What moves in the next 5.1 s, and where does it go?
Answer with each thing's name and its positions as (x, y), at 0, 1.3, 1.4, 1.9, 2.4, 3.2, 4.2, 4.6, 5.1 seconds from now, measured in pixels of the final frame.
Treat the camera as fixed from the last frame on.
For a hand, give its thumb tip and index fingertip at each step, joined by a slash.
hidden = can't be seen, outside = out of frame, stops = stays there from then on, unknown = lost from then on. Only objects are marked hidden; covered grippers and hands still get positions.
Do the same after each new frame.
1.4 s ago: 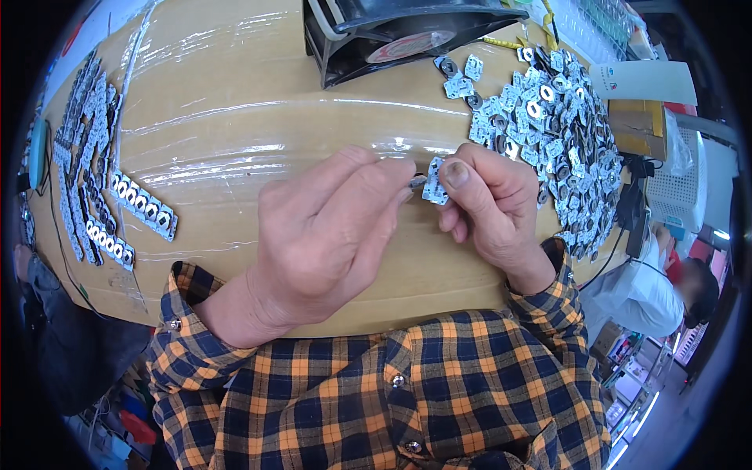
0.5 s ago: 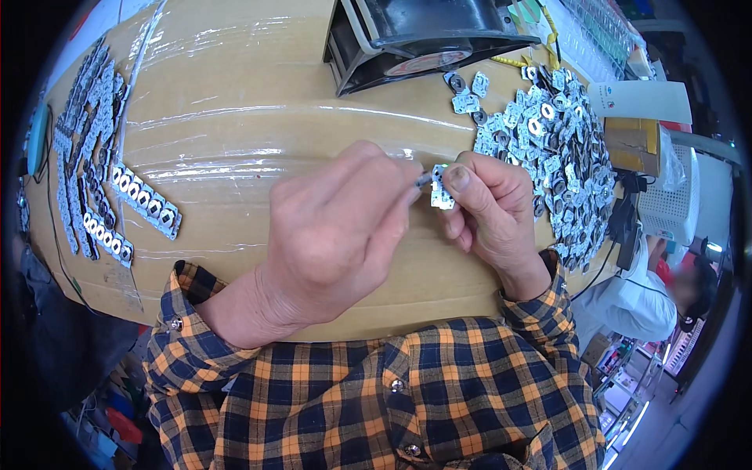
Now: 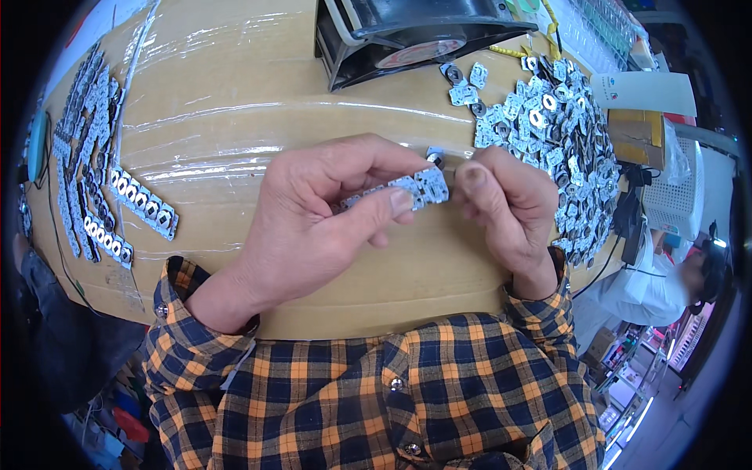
pale blue circuit board strip: (397, 192) (377, 197) (377, 192) (406, 198) (396, 191) (384, 192) (393, 203) (400, 188) (395, 183)
small circuit board piece: hidden (452, 183) (448, 184) (439, 190) (440, 185) hidden hidden hidden hidden
small circuit board piece: hidden hidden hidden hidden hidden hidden (452, 207) (437, 189) (440, 187)
left hand: (407, 196)/(419, 177) (405, 205)/(414, 176) (398, 202)/(413, 169) (387, 197)/(417, 174) (391, 191)/(399, 169) (407, 204)/(416, 187) (420, 213)/(419, 205) (393, 195)/(414, 174) (391, 188)/(407, 167)
right hand: (464, 170)/(459, 189) (464, 169)/(457, 209) (457, 172)/(454, 210) (452, 176)/(448, 213) (447, 176)/(443, 212) (440, 207)/(446, 223) (453, 190)/(452, 233) (449, 172)/(442, 213) (451, 169)/(445, 215)

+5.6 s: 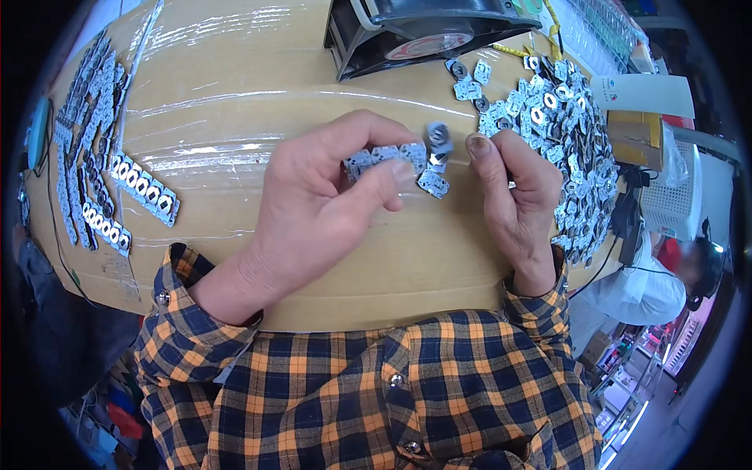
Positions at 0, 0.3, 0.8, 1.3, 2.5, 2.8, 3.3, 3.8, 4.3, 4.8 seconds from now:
pale blue circuit board strip: (385, 159) (410, 183) (418, 175) (414, 172) (402, 157) (421, 168) (429, 195) (420, 173) (423, 174) (428, 181)
small circuit board piece: hidden hidden (461, 178) (451, 175) (455, 149) hidden hidden hidden hidden hidden
small circuit board piece: hidden hidden hidden hidden hidden hidden hidden (447, 192) (448, 180) (449, 177)
left hand: (405, 172)/(416, 149) (426, 194)/(441, 175) (433, 181)/(427, 171) (413, 183)/(419, 156) (413, 172)/(418, 151) (421, 179)/(423, 162) (424, 201)/(427, 181) (412, 186)/(423, 159) (408, 182)/(421, 154) (419, 189)/(435, 167)
right hand: (479, 144)/(480, 170) (460, 176)/(451, 200) (477, 161)/(460, 209) (464, 156)/(458, 195) (476, 149)/(475, 169) (470, 172)/(477, 188) (464, 188)/(461, 216) (460, 178)/(456, 214) (460, 170)/(456, 209) (461, 162)/(463, 199)

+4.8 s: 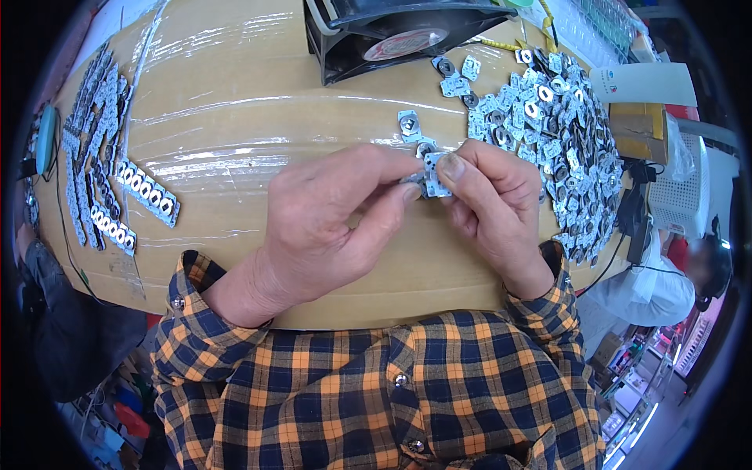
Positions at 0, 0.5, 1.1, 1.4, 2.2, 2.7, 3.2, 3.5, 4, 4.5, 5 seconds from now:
pale blue circuit board strip: (412, 179) (410, 170) (427, 191) (435, 197) (423, 180) hidden hidden hidden hidden hidden hidden
pale blue circuit board strip: (147, 190) (147, 190) (147, 190) (147, 190) (147, 190) (165, 208) (156, 179) (209, 194) (358, 218) (329, 146) (333, 189)
left hand: (405, 187)/(419, 164) (409, 179)/(417, 163) (418, 187)/(425, 169) (421, 198)/(436, 180) (427, 201)/(418, 177) (138, 174)/(142, 143) (145, 202)/(138, 170) (201, 214)/(214, 178) (373, 219)/(378, 216) (319, 169)/(330, 133) (289, 200)/(284, 168)
right hand: (449, 159)/(453, 197) (453, 168)/(461, 187) (450, 181)/(445, 196) (457, 175)/(442, 216) (484, 149)/(473, 177) (382, 208)/(396, 202) (436, 153)/(419, 150) (490, 129)/(460, 146) (450, 179)/(434, 214) (442, 181)/(433, 218) (445, 195)/(426, 218)

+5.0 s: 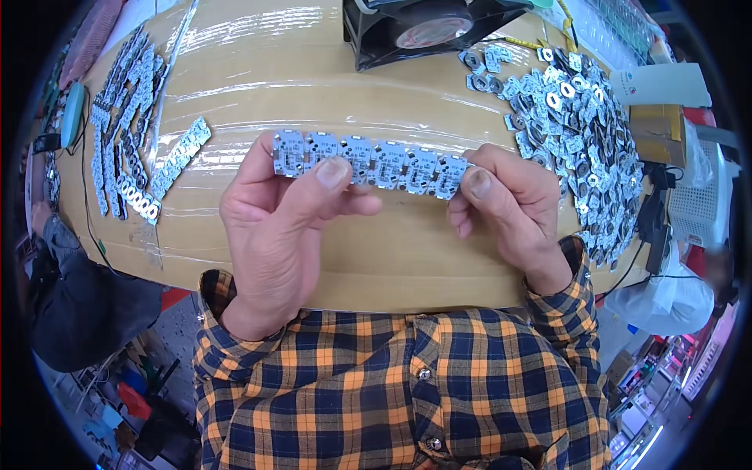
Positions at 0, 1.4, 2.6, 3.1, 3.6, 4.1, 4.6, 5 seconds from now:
pale blue circuit board strip: (369, 163) (395, 200) (421, 158) (400, 121) (403, 106) (380, 123) (387, 126) (406, 135)
small circuit board piece: hidden hidden (451, 158) (431, 120) (428, 104) (427, 109) (427, 118) (428, 123)
left hand: (329, 162)/(326, 136) (409, 214)/(405, 204) (402, 161)/(414, 137) (388, 130)/(392, 114) (383, 115)/(390, 97) (381, 117)/(385, 99) (396, 128)/(401, 84) (394, 142)/(409, 94)
right hand: (475, 171)/(456, 197) (437, 212)/(449, 208) (464, 141)/(460, 182) (442, 104)/(437, 146) (435, 90)/(439, 134) (432, 96)/(437, 138) (433, 102)/(434, 141) (443, 102)/(440, 145)

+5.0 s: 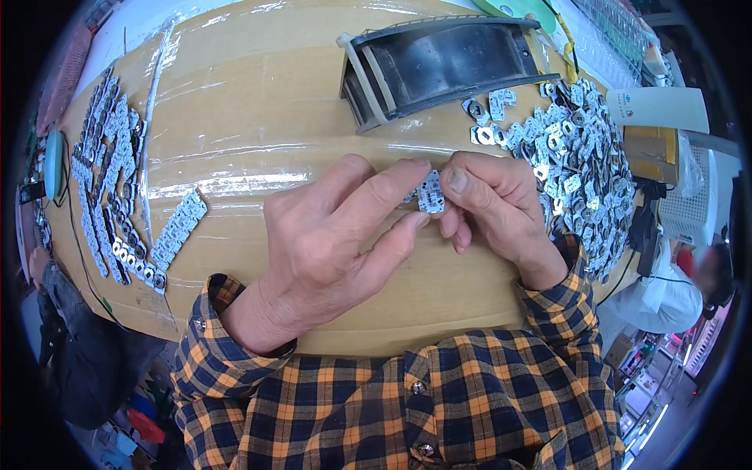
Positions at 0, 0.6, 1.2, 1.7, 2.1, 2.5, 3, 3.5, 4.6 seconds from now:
pale blue circuit board strip: (408, 197) (408, 197) (404, 193) (397, 192) (398, 191) (399, 193) (418, 195) (395, 205) (395, 222)
left hand: (398, 212)/(413, 167) (395, 213)/(413, 169) (396, 211)/(412, 161) (386, 202)/(398, 176) (391, 200)/(397, 180) (391, 202)/(394, 190) (394, 204)/(411, 189) (410, 213)/(416, 191) (427, 224)/(418, 183)
right hand: (448, 172)/(443, 210) (449, 169)/(446, 209) (441, 169)/(439, 203) (449, 163)/(455, 206) (448, 166)/(454, 207) (444, 165)/(451, 207) (509, 143)/(527, 163) (521, 164)/(520, 199) (462, 189)/(451, 226)

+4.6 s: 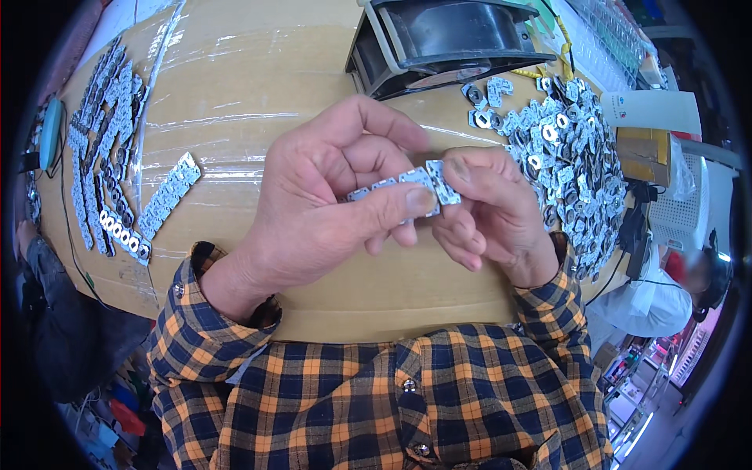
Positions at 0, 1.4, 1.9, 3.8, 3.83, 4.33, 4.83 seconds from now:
pale blue circuit board strip: (394, 190) (377, 170) (381, 169) (387, 164) (386, 163) (389, 159) (393, 174)
small circuit board piece: (443, 182) (464, 148) hidden hidden hidden hidden hidden
small circuit board piece: hidden hidden hidden (438, 161) (437, 164) (441, 162) (453, 166)
left hand: (426, 192)/(418, 154) (395, 178)/(408, 160) (395, 177)/(409, 155) (402, 170)/(415, 143) (401, 170)/(414, 145) (398, 166)/(399, 139) (408, 186)/(410, 161)
right hand: (461, 163)/(449, 199) (468, 141)/(481, 165) (515, 143)/(523, 167) (457, 145)/(454, 183) (453, 149)/(452, 186) (451, 149)/(454, 190) (464, 149)/(470, 181)

